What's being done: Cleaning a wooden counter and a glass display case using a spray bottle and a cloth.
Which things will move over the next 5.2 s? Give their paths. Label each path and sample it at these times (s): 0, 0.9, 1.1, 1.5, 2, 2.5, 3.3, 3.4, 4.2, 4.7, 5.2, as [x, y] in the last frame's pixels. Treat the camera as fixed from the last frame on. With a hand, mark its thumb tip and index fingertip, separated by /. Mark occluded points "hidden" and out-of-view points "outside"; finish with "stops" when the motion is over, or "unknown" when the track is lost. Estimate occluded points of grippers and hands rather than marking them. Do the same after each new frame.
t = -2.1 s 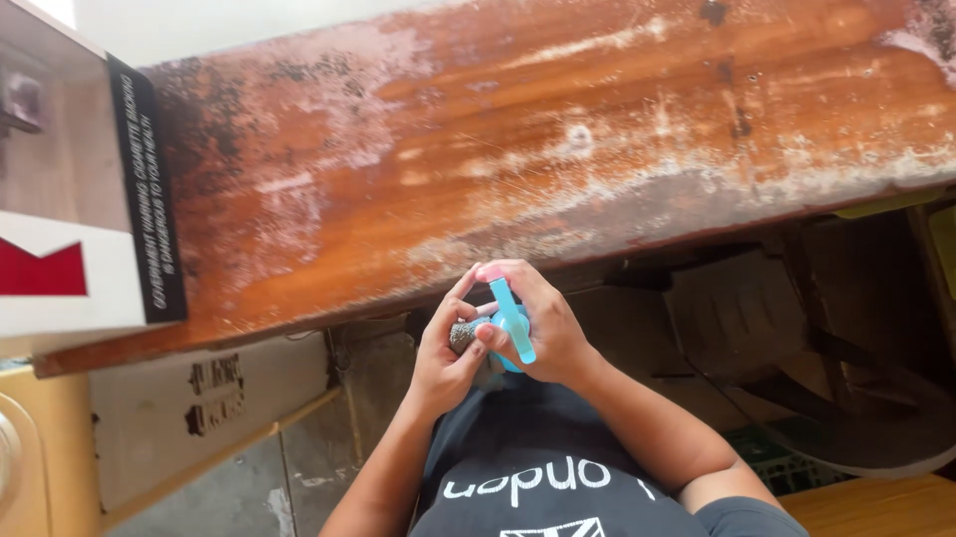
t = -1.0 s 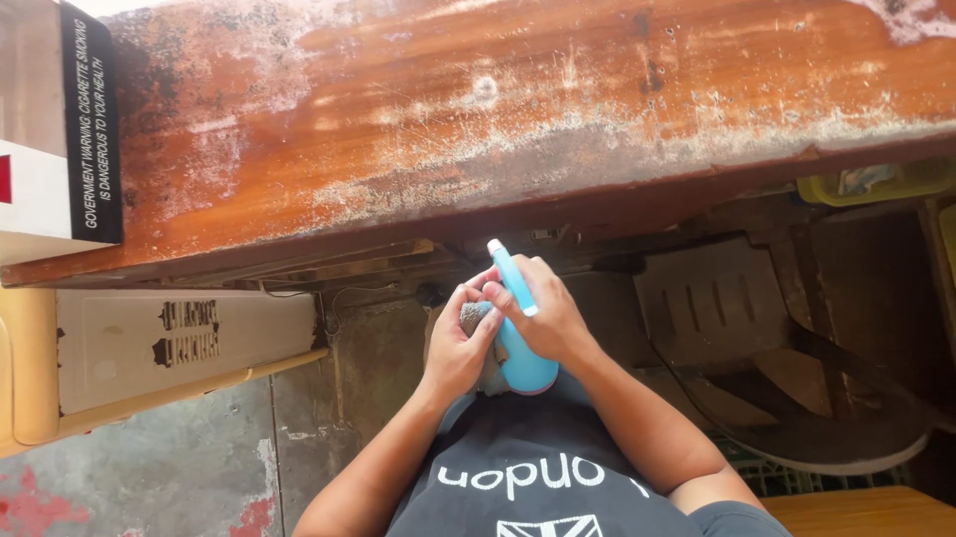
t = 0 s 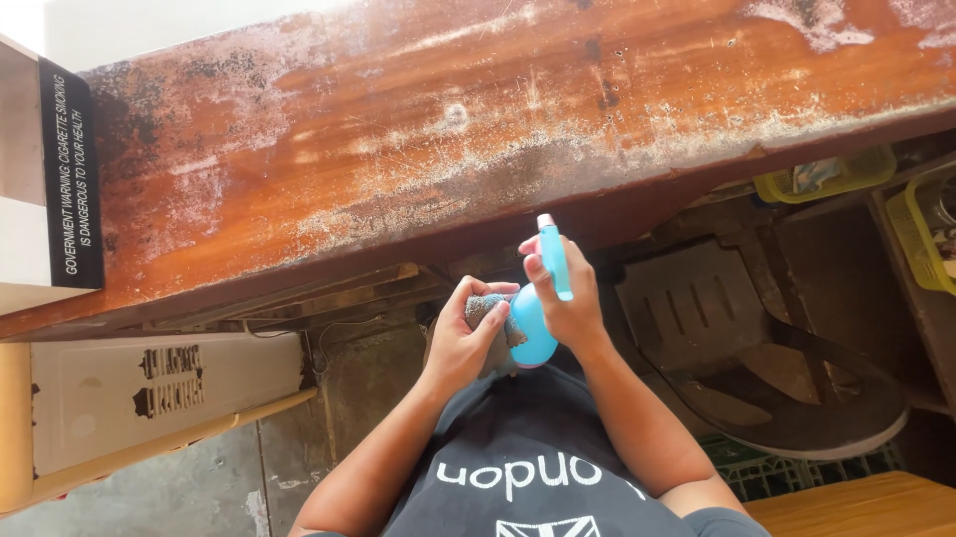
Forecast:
blue spray bottle with pink trigger: [535, 316] [545, 286] [541, 269] [528, 235] [507, 241] [630, 154] [654, 103] stops
blue-grey cleaning cloth: [487, 315] [496, 280] [483, 257] [460, 199] [454, 189] [552, 171] [550, 185] [504, 195] [370, 189] [383, 191] [422, 180]
left hand: [506, 306]/[494, 309] [516, 269]/[499, 275] [504, 243]/[489, 251] [482, 188]/[470, 194] [471, 178]/[461, 184] [567, 165]/[552, 169] [541, 189]/[530, 192] [498, 193]/[485, 192] [370, 228]/[365, 195] [397, 229]/[373, 184] [447, 222]/[421, 171]
right hand: [533, 254]/[525, 255] [557, 220]/[539, 234] [556, 192]/[533, 210] [549, 147]/[525, 173] [485, 152]/[486, 182] [640, 83]/[642, 62] [553, 209]/[539, 148] [513, 219]/[501, 182] [359, 246]/[343, 211] [373, 244]/[360, 209] [417, 239]/[403, 199]

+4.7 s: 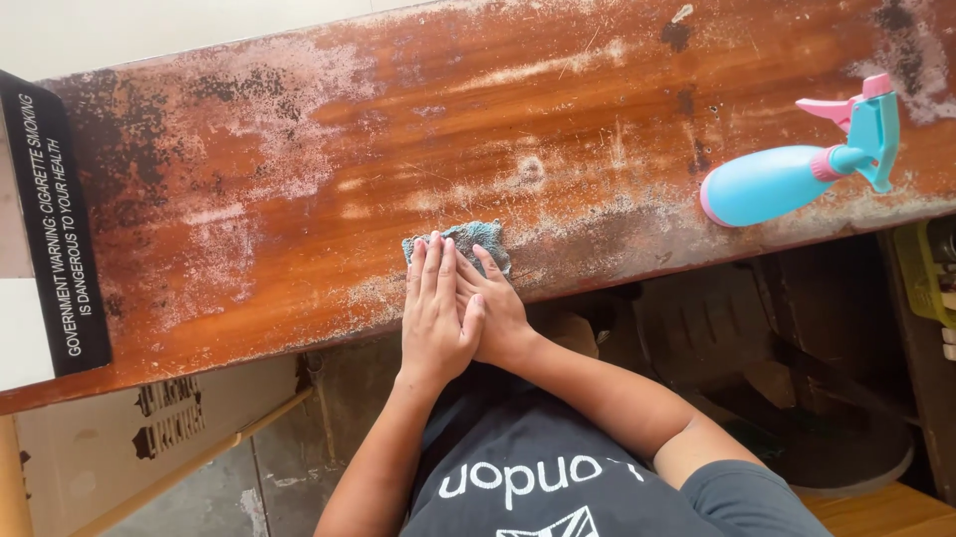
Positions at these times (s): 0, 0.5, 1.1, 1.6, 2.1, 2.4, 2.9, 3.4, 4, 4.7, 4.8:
blue-grey cleaning cloth: [459, 251] [503, 240] [634, 220] [633, 213] [511, 203] [458, 197] [445, 172] [452, 164] [576, 159] [634, 135] [628, 127]
left hand: [480, 300]/[451, 245] [535, 293]/[506, 234] [670, 276]/[647, 213] [646, 257]/[632, 203] [520, 243]/[500, 195] [460, 234]/[441, 187] [443, 203]/[429, 159] [465, 199]/[445, 155] [587, 200]/[578, 148] [641, 167]/[631, 119] [633, 159]/[622, 111]
right hand: [441, 307]/[428, 268] [492, 302]/[479, 259] [621, 279]/[615, 237] [600, 272]/[587, 227] [490, 271]/[469, 227] [439, 267]/[416, 219] [429, 237]/[410, 187] [440, 229]/[421, 183] [543, 219]/[540, 172] [597, 191]/[590, 145] [591, 186]/[581, 140]

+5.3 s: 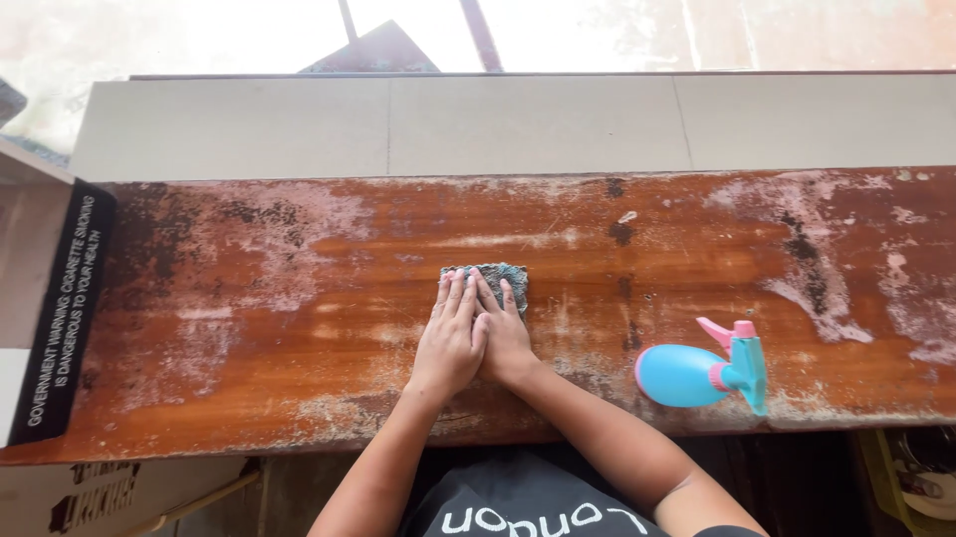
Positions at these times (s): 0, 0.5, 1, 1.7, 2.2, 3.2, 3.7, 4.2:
blue-grey cleaning cloth: [487, 286] [427, 287] [430, 283] [416, 236] [409, 197] [565, 201] [610, 204] [491, 226]
left hand: [484, 319]/[473, 280] [423, 333]/[407, 292] [450, 332]/[425, 283] [437, 276]/[413, 232] [431, 231]/[407, 189] [589, 242]/[573, 196] [624, 246]/[609, 200] [511, 269]/[485, 228]
right hand: [465, 339]/[449, 298] [413, 347]/[394, 304] [420, 364]/[409, 307] [409, 305]/[393, 257] [405, 253]/[390, 214] [550, 258]/[550, 217] [576, 261]/[583, 218] [478, 286]/[463, 242]

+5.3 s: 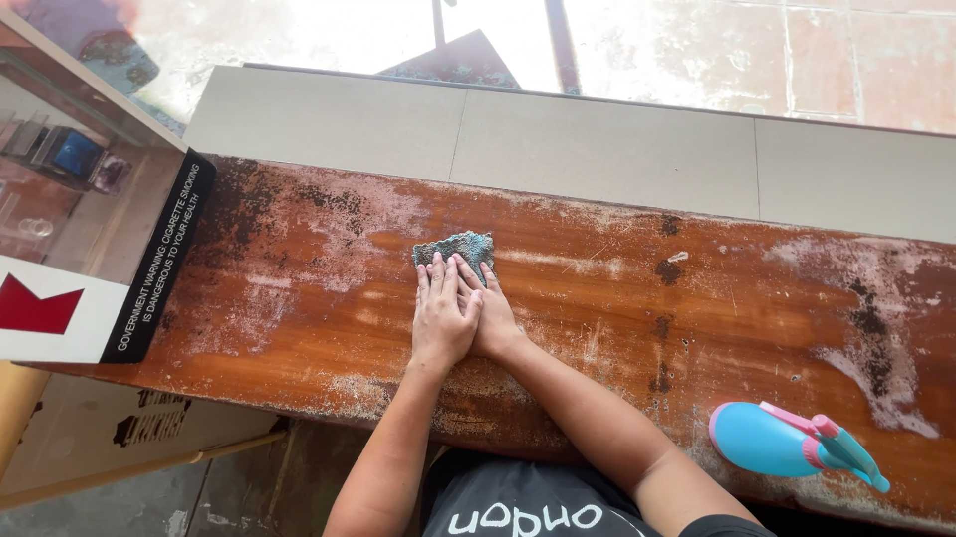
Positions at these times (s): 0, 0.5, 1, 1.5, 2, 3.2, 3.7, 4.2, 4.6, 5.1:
blue-grey cleaning cloth: [456, 255] [454, 255] [456, 254] [481, 265] [582, 281] [590, 315] [501, 310] [495, 310] stops
left hand: [481, 296]/[451, 261] [481, 295]/[450, 260] [484, 298]/[452, 262] [511, 313]/[482, 269] [602, 336]/[581, 282] [594, 374]/[581, 321] [511, 363]/[490, 318] stops
right hand: [455, 318]/[432, 278] [457, 315]/[431, 278] [458, 315]/[433, 277] [481, 321]/[459, 286] [564, 336]/[553, 295] [554, 370]/[550, 320] [485, 370]/[465, 328] stops

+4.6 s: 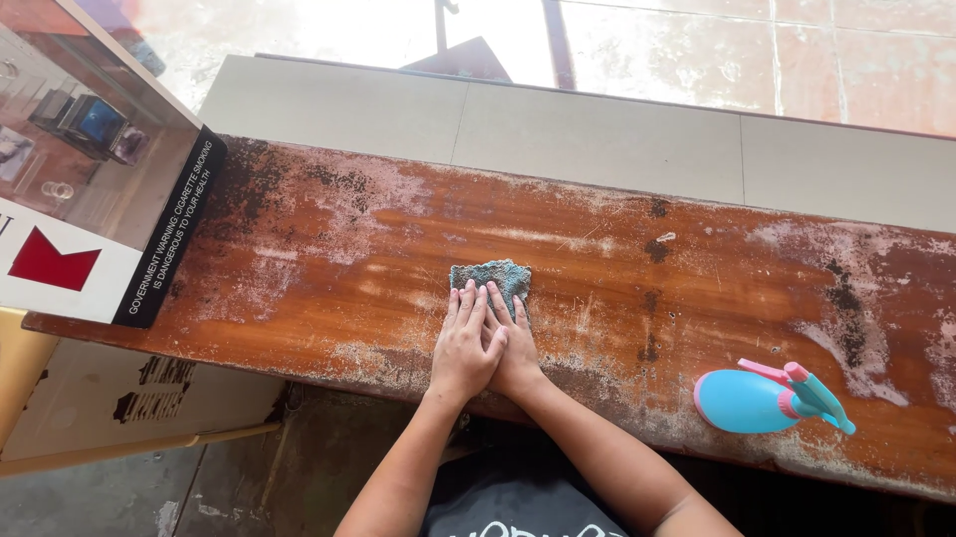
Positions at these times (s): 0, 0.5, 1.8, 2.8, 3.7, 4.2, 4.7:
blue-grey cleaning cloth: [491, 285] [491, 288] [494, 324] [513, 366] [652, 389] stops
left hand: [504, 333]/[482, 290] [505, 337]/[483, 294] [478, 363]/[451, 329] [490, 393]/[477, 370] [619, 394]/[634, 380] [616, 390]/[629, 376] [627, 399]/[636, 381]
right hand: [480, 343]/[458, 300] [481, 346]/[458, 302] [461, 365]/[460, 336] [494, 427]/[489, 396] [611, 451]/[620, 409] [613, 462]/[616, 398] [611, 448]/[617, 401]

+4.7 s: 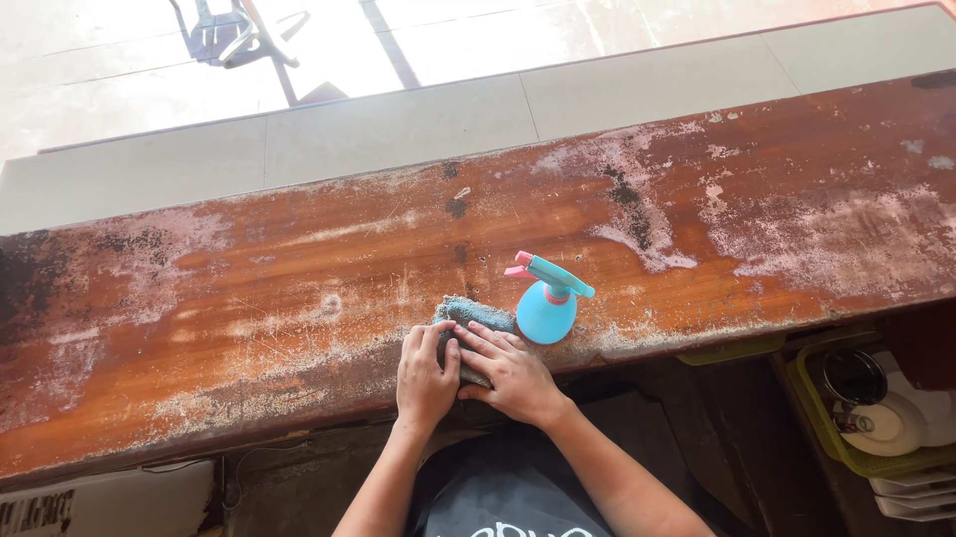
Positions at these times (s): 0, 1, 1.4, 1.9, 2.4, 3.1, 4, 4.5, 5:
blue spray bottle with pink trigger: [548, 304] [548, 304] [540, 318] [509, 374] [490, 420] [457, 417] [433, 380] [500, 389] [591, 416]
blue-grey cleaning cloth: [472, 324] [484, 362] [473, 345] [462, 340] [437, 338] [397, 354] [379, 320] [445, 340] [534, 390]
left hand: [453, 344]/[456, 324] [472, 354]/[470, 345] [465, 341]/[465, 337] [461, 355]/[457, 342] [424, 352]/[428, 343] [392, 359]/[393, 346] [381, 319]/[386, 306] [445, 341]/[447, 326] [533, 396]/[527, 376]
right hand: [456, 396]/[453, 351] [545, 395]/[557, 377] [521, 335]/[561, 286] [476, 372]/[497, 331] [452, 389]/[454, 358] [425, 366]/[424, 356] [444, 312]/[448, 302] [525, 315]/[507, 319] [597, 356]/[588, 361]

